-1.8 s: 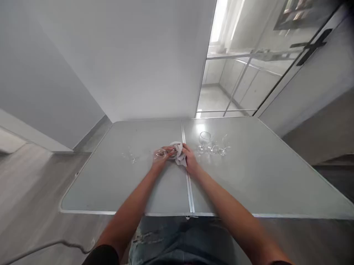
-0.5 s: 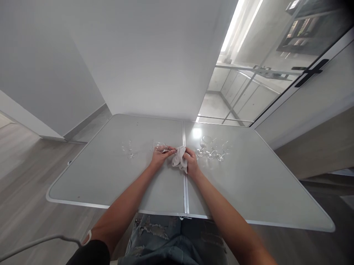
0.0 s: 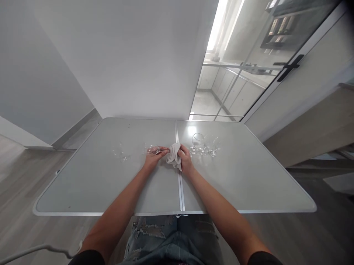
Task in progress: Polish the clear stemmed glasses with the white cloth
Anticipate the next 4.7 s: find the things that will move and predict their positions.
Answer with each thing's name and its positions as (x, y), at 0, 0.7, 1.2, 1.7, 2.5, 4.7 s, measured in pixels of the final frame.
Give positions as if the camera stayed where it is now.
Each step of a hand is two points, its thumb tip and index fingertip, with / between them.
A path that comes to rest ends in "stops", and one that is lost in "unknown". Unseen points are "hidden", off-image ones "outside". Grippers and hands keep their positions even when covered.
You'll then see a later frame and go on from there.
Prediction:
white cloth: (174, 156) (171, 159) (173, 156) (170, 161) (170, 162) (182, 202)
clear stemmed glass: (157, 150) (155, 150) (153, 150) (155, 149) (154, 147) (200, 153)
left hand: (168, 152)/(167, 150) (167, 151)/(165, 149) (166, 151)/(165, 149) (165, 150)/(164, 148) (165, 149)/(164, 149) (156, 151)/(155, 157)
right hand: (176, 150)/(174, 149) (171, 153)/(171, 154) (175, 148)/(175, 149) (171, 154)/(170, 152) (173, 157)/(172, 156) (176, 201)/(176, 197)

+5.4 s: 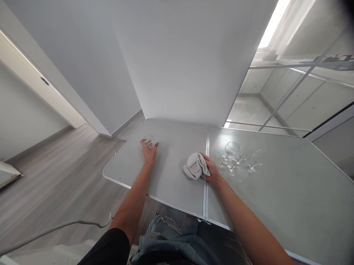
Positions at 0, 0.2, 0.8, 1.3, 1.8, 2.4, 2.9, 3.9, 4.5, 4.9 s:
white cloth: (196, 166) (200, 161) (206, 153) (200, 159) (199, 161) stops
clear stemmed glass: (150, 141) (161, 139) (198, 154) (193, 151) (195, 155) stops
left hand: (157, 143)/(147, 139) (167, 141)/(161, 135) (197, 161)/(197, 147) (193, 154)/(190, 145) (194, 162)/(194, 151) stops
right hand: (200, 160)/(197, 158) (205, 154)/(202, 151) (205, 154)/(205, 152) (211, 150)/(206, 148) (198, 162)/(202, 146) (206, 163)/(204, 144) stops

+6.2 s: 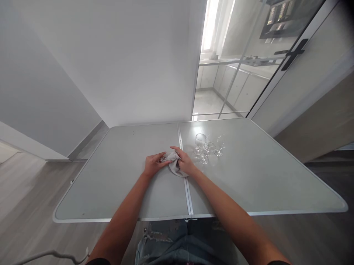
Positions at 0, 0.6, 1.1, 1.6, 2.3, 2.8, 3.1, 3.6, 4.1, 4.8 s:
white cloth: (175, 163) (175, 163) (176, 161) (176, 160) (175, 158) (175, 157) (171, 157) (174, 148) (175, 157) (175, 158)
left hand: (170, 162)/(166, 154) (170, 163)/(167, 154) (171, 162)/(167, 154) (171, 163)/(169, 152) (168, 159)/(169, 157) (171, 163)/(169, 164) (163, 152)/(164, 152) (165, 155)/(166, 155) (172, 165)/(172, 164) (164, 152)/(166, 151)
right hand: (179, 163)/(171, 148) (179, 162)/(172, 146) (182, 159)/(177, 142) (181, 159)/(177, 143) (182, 159)/(176, 144) (187, 145)/(174, 148) (175, 157)/(171, 143) (174, 160)/(165, 151) (177, 156)/(172, 153) (180, 156)/(177, 144)

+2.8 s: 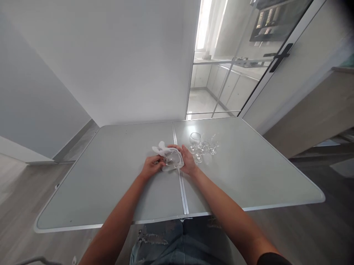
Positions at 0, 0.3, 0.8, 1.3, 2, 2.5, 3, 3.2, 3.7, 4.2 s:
white cloth: (170, 157) (166, 157) (169, 147) (171, 156) (170, 157) (167, 147) (171, 159) (175, 161) (171, 164) (166, 149)
clear stemmed glass: (169, 159) (161, 155) (164, 154) (165, 161) (164, 152) (164, 155) (168, 161) (169, 159) (165, 153) (164, 158)
left hand: (167, 162)/(164, 164) (158, 152)/(160, 152) (160, 155)/(162, 155) (167, 165)/(167, 164) (159, 152)/(161, 150) (162, 155)/(162, 158) (166, 165)/(167, 165) (168, 164)/(168, 161) (161, 155)/(161, 153) (161, 157)/(162, 159)
right hand: (183, 145)/(170, 148) (171, 157)/(166, 143) (170, 160)/(161, 151) (173, 155)/(167, 153) (176, 155)/(172, 144) (168, 160)/(158, 152) (171, 158)/(165, 155) (173, 154)/(168, 157) (172, 151)/(168, 149) (167, 162)/(158, 152)

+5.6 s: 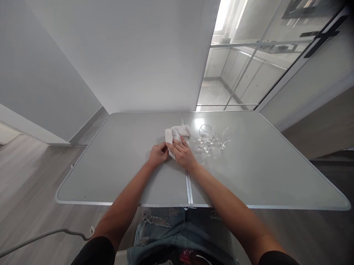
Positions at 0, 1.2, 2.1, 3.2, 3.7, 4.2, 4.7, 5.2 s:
white cloth: (175, 138) (177, 153) (177, 152) (175, 153) (175, 156) (176, 156) (176, 156) (176, 151)
clear stemmed glass: hidden (173, 150) (171, 150) (172, 141) (173, 139) (168, 140) stops
left hand: (167, 149)/(168, 151) (172, 152)/(172, 152) (173, 153)/(171, 155) (169, 151)/(167, 156) (162, 144)/(164, 149) (164, 145)/(165, 148) (166, 143)/(163, 143) (166, 142)/(161, 143)
right hand: (175, 151)/(164, 143) (172, 155)/(173, 149) (175, 151)/(174, 150) (173, 146)/(173, 142) (172, 146)/(172, 148) unknown

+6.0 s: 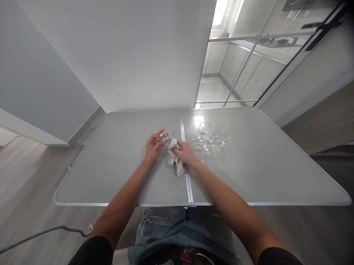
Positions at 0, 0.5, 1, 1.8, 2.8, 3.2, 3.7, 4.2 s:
white cloth: (176, 156) (174, 150) (175, 155) (173, 153) (179, 155) (178, 152) (180, 142) (178, 151)
left hand: (164, 141)/(159, 141) (164, 140)/(159, 141) (163, 141)/(158, 142) (163, 141)/(157, 141) (164, 141)/(157, 140) (164, 140)/(163, 131) (160, 140)/(153, 133) (167, 143)/(160, 132)
right hand: (171, 148)/(172, 148) (174, 148)/(173, 148) (172, 145)/(174, 148) (172, 148)/(172, 148) (175, 143)/(176, 147) (179, 138)/(177, 143) (181, 137)/(179, 137) (176, 142)/(178, 138)

